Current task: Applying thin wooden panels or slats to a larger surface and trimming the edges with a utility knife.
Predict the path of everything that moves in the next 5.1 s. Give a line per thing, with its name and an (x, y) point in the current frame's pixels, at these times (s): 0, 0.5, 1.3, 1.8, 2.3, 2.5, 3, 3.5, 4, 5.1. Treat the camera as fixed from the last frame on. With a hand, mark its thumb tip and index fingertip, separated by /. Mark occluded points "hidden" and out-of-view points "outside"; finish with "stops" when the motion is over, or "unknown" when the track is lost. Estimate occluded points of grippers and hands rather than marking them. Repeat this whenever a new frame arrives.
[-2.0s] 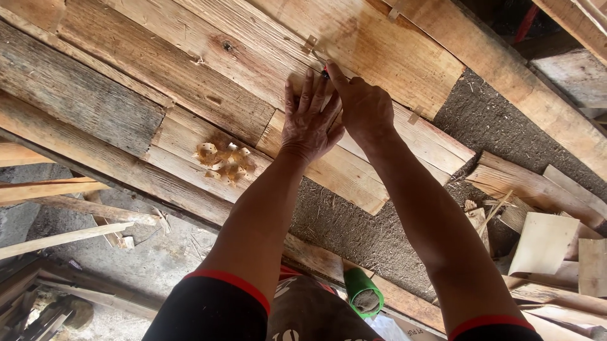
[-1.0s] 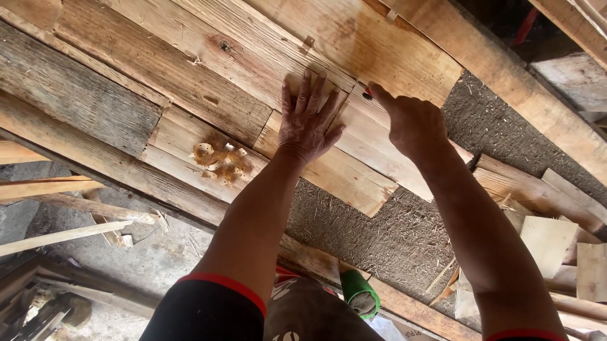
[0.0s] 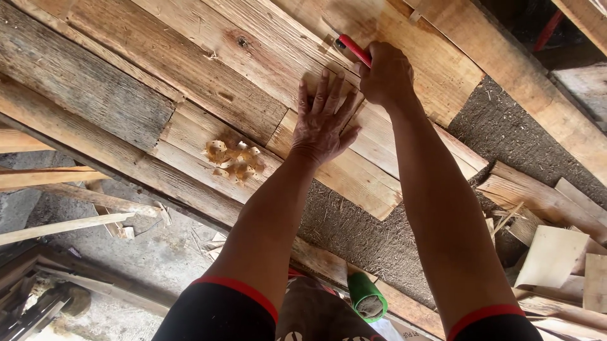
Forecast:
red utility knife: (353, 48) (346, 46) (342, 46) (334, 25) (358, 65) (344, 72) (342, 69) (347, 73) (348, 70) (368, 79)
right hand: (355, 66)/(366, 63) (365, 62)/(364, 62) (356, 59)/(355, 49) (347, 39)/(354, 28) (369, 76)/(366, 52) (364, 93)/(355, 59) (363, 94)/(349, 58) (376, 100)/(353, 66) (374, 97)/(357, 61) (380, 91)/(372, 63)

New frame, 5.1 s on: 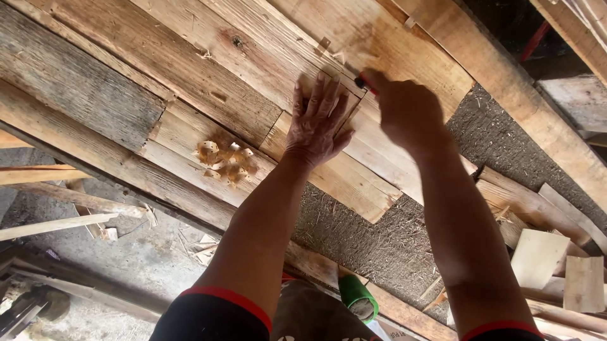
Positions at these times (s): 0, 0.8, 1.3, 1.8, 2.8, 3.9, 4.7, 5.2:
red utility knife: (365, 83) (376, 53) (439, 98) (355, 96) (350, 92) (350, 94) (334, 64) (268, 21)
left hand: (351, 131)/(345, 89) (352, 129)/(344, 88) (351, 129)/(343, 89) (348, 129)/(342, 87) (334, 116)/(328, 79) (300, 49)/(278, 8) (288, 45)/(262, 7) (282, 43)/(249, 9)
right hand: (377, 95)/(369, 68) (377, 68)/(381, 72) (430, 109)/(436, 100) (359, 105)/(365, 81) (337, 113)/(362, 78) (338, 112)/(362, 77) (343, 78)/(340, 52) (294, 45)/(280, 9)

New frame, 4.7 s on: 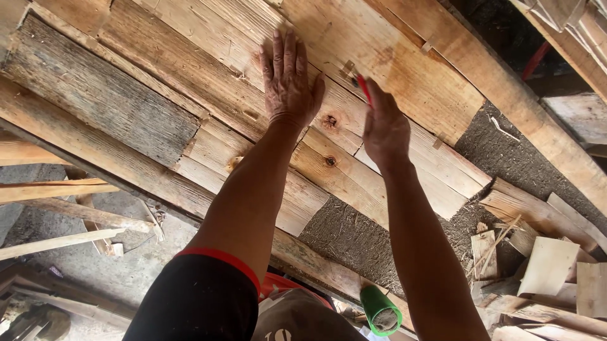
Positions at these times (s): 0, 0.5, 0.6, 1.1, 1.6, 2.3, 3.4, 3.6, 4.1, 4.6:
red utility knife: (363, 89) (306, 50) (305, 49) (302, 48) (314, 53) (338, 71) (383, 86) (377, 56) (345, 18) (419, 112)
left hand: (322, 71)/(299, 36) (317, 69)/(287, 38) (317, 68)/(286, 38) (316, 71)/(286, 37) (315, 77)/(287, 38) (312, 75)/(303, 33) (309, 77)/(306, 36) (310, 76)/(302, 36) stops
right hand: (371, 102)/(370, 79) (327, 71)/(318, 39) (328, 70)/(318, 39) (322, 69)/(313, 37) (342, 79)/(324, 46) (364, 96)/(348, 67) (392, 101)/(383, 69) (378, 80)/(360, 68) (335, 46)/(335, 53) (372, 23)/(371, 16)

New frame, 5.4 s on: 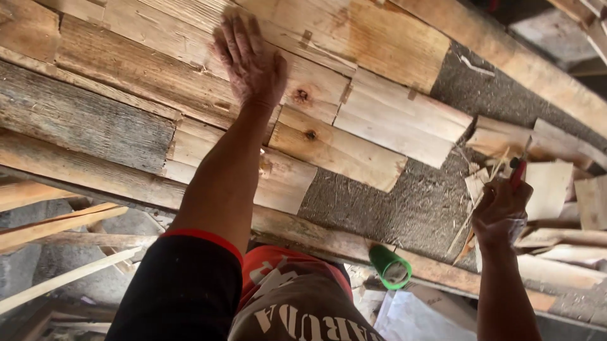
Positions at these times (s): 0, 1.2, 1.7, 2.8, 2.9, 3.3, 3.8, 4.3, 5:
red utility knife: (518, 172) (450, 222) (442, 201) (455, 212) (453, 212) (447, 212) stops
tangled bundle of brown tape: (219, 163) (219, 163) (219, 163) (248, 158) (246, 155) (239, 150) (247, 137) stops
small strip of brown tape: hidden hidden hidden hidden hidden hidden (221, 188) (291, 245) (348, 264)
left hand: (274, 45)/(249, 10) (286, 131)/(253, 96) (345, 242)/(343, 215) (237, 195)/(234, 184) (235, 184)/(231, 172) (231, 170)/(228, 164) (214, 193)/(216, 182) (287, 246)/(289, 229) (348, 266)/(348, 262)
right hand: (489, 188)/(490, 190) (450, 253)/(454, 225) (435, 231)/(446, 213) (433, 258)/(448, 249) (413, 250)/(425, 241) (340, 259)/(345, 248) (302, 257)/(307, 243) (294, 249)/(295, 243) (350, 261)/(349, 261)

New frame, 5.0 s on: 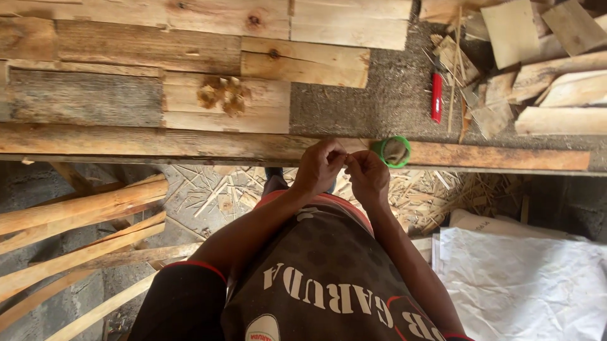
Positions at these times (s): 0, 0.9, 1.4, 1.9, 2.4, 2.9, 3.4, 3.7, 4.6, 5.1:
small strip of brown tape: (346, 158) (392, 143) (400, 147) (403, 141) (403, 144) (398, 141) (391, 140) (393, 149) (324, 120) (346, 78)
left hand: (344, 156)/(343, 153) (388, 141)/(373, 134) (393, 139)/(371, 132) (395, 134)/(384, 125) (393, 141)/(391, 127) (393, 137)/(391, 120) (384, 139)/(377, 125) (384, 146)/(376, 129) (318, 120)/(311, 112) (313, 85)/(295, 57)
right hand: (349, 157)/(350, 160) (402, 146)/(411, 143) (414, 152)/(424, 147) (414, 144)/(423, 140) (414, 143)/(420, 134) (404, 166)/(402, 138) (408, 172)/(406, 142) (397, 157)/(406, 140) (334, 118)/(334, 120) (349, 96)/(350, 79)

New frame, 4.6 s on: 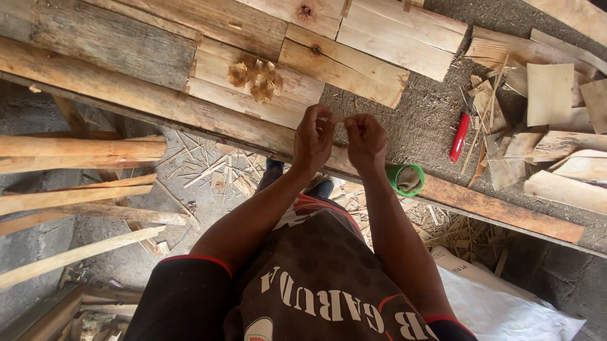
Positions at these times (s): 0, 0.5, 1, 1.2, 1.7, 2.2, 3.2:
small strip of brown tape: (339, 119) (372, 83) (375, 80) (377, 74) (349, 40) (339, 39) (337, 34)
left hand: (332, 118)/(327, 107) (337, 81)/(327, 47) (333, 72)/(326, 44) (332, 69)/(327, 42) (335, 73)/(328, 40) (336, 71)/(328, 37) (341, 65)/(326, 32)
right hand: (349, 120)/(348, 122) (369, 102)/(375, 85) (376, 108)/(376, 79) (369, 94)/(378, 76) (345, 39)/(346, 43) (344, 34)/(343, 37) (353, 31)/(346, 32)

